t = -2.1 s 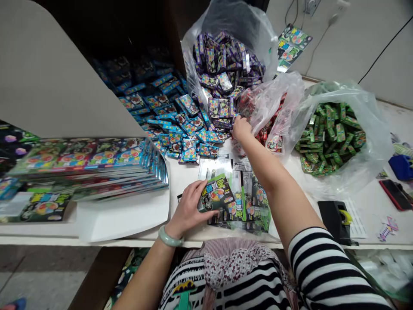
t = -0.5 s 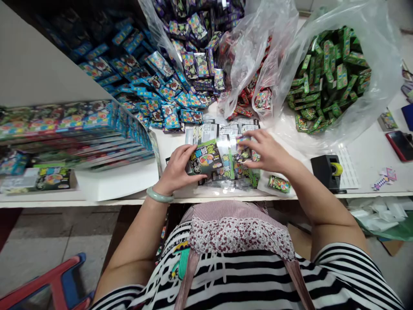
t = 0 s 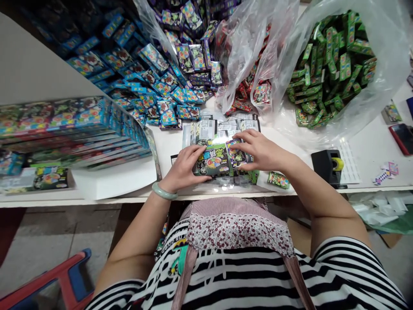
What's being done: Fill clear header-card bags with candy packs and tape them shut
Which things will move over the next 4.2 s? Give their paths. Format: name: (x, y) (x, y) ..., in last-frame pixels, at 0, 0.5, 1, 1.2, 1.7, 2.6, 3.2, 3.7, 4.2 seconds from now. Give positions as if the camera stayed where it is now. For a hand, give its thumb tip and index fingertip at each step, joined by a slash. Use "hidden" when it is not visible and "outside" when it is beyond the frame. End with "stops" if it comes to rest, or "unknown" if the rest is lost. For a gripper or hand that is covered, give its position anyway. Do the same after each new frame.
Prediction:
clear bag with green-black printed card: (212, 160) (211, 160) (192, 155) (188, 156) (191, 151) (210, 163) (217, 164) (206, 174) (216, 178)
blue candy pack: (188, 112) (188, 112) (187, 112) (186, 113) (229, 138) (232, 158) (224, 152) (206, 153) (213, 161)
left hand: (210, 177)/(207, 147) (211, 175)/(205, 145) (196, 174)/(182, 144) (195, 173)/(178, 144) (195, 169)/(181, 142) (208, 179)/(203, 148) (216, 169)/(207, 148) (197, 168)/(187, 148) (204, 164)/(205, 161)
right hand: (239, 167)/(228, 152) (225, 171)/(220, 143) (196, 113)/(196, 107) (190, 112)/(192, 107) (230, 149)/(229, 141) (237, 170)/(223, 153) (229, 161)/(224, 151) (220, 161)/(221, 149) (227, 161)/(221, 160)

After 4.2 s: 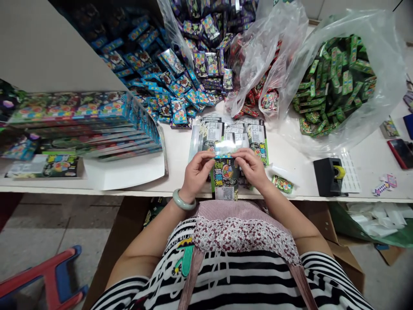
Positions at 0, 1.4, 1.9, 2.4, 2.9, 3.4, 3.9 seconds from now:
white sticker strip: (284, 172) (284, 172) (284, 172) (281, 161) (283, 159) (284, 158) hidden
left hand: (214, 161)/(215, 158) (220, 166)/(219, 157) (218, 157)/(213, 152) (216, 160)/(212, 151) (217, 160)/(214, 151) (216, 159)/(213, 151) (227, 161)/(223, 157)
right hand: (236, 159)/(231, 159) (233, 163)/(236, 164) (287, 179)/(285, 174) (296, 169)/(295, 161) (297, 165)/(297, 163) (299, 166)/(297, 166) (286, 149)/(285, 150)

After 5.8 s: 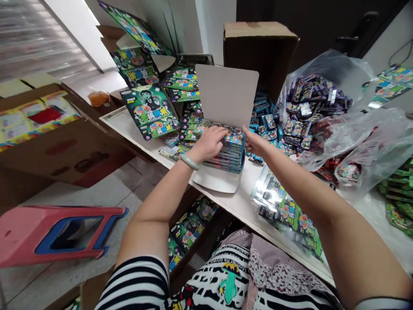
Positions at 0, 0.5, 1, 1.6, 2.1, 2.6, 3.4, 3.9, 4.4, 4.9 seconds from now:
stack of filled candy bags: (221, 148) (220, 146) (214, 166) (217, 165) (215, 161) (218, 161) (219, 167) stops
left hand: (220, 138)/(226, 127) (207, 127)/(208, 136) (194, 170)/(193, 154) (197, 179)/(195, 157) (190, 168)/(194, 152) (194, 170)/(191, 153) (214, 161)/(217, 160) (214, 160)/(217, 159) (213, 161)/(216, 160) (211, 158)/(216, 154)

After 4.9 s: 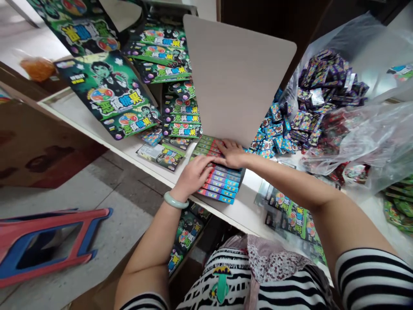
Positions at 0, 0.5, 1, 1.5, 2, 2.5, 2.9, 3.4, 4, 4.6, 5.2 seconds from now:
clear bag with green-black printed card: hidden hidden (281, 192) (280, 193) (311, 206) (307, 210) (317, 211) (311, 231) (321, 238) (330, 246) (332, 248)
left hand: (209, 166)/(215, 159) (209, 161)/(208, 151) (281, 202)/(275, 183) (276, 216)/(271, 189) (293, 194)/(297, 190) (296, 201)/(298, 195) (309, 221)/(298, 210) (310, 207)/(302, 192) (311, 207)/(307, 205) (334, 223)/(321, 216) (332, 232)/(328, 224)
right hand: (214, 160)/(216, 143) (236, 162)/(233, 147) (317, 199)/(311, 193) (282, 188)/(288, 174) (321, 207)/(319, 206) (337, 212)/(340, 190) (322, 216)/(316, 209) (322, 229)/(322, 216) (340, 220)/(336, 220) (340, 227)/(340, 227) (336, 234)/(337, 234)

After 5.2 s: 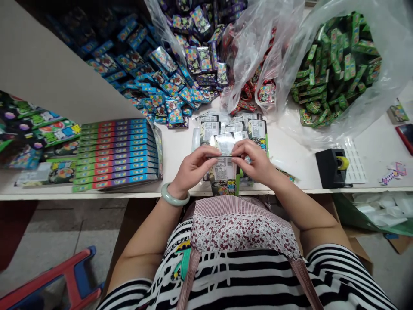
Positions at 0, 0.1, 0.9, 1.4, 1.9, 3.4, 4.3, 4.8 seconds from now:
clear bag with green-black printed card: (225, 173) (222, 172) (208, 168) (210, 169) (219, 171) (194, 156) (204, 158) (204, 158)
green candy pack: hidden hidden hidden hidden hidden hidden (275, 127) (228, 149)
left hand: (218, 160)/(218, 154) (217, 158)/(217, 157) (212, 154)/(208, 147) (214, 154)/(210, 145) (220, 152)/(215, 150) (186, 139)/(182, 132) (194, 154)/(185, 145) (232, 151)/(230, 150)
right hand: (230, 159)/(231, 159) (230, 159)/(228, 157) (298, 161)/(296, 157) (294, 155)/(292, 155) (304, 142)/(304, 145) (280, 113)/(279, 115) (281, 127)/(274, 130) (235, 161)/(234, 142)

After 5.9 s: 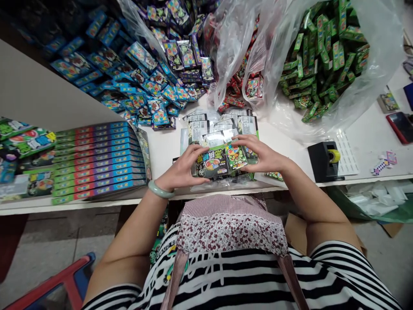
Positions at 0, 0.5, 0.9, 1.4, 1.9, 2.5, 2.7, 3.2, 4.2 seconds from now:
clear bag with green-black printed card: (210, 163) (209, 160) (212, 163) (195, 155) (191, 155) (193, 156) (193, 157) (201, 160) (195, 159)
red candy pack: hidden hidden hidden hidden (235, 108) (241, 127) (242, 142) (241, 137) hidden
left hand: (209, 180)/(210, 149) (209, 179)/(207, 146) (210, 179)/(206, 148) (201, 169)/(191, 141) (194, 167)/(181, 138) (199, 172)/(188, 142) (198, 172)/(187, 143) (204, 175)/(196, 145) (194, 172)/(180, 145)
right hand: (242, 169)/(230, 148) (237, 168)/(227, 144) (229, 174)/(220, 144) (231, 118)/(228, 115) (237, 107)/(237, 108) (238, 137)/(235, 130) (236, 132)/(234, 126) (236, 149)/(233, 127) (200, 108)/(197, 107)

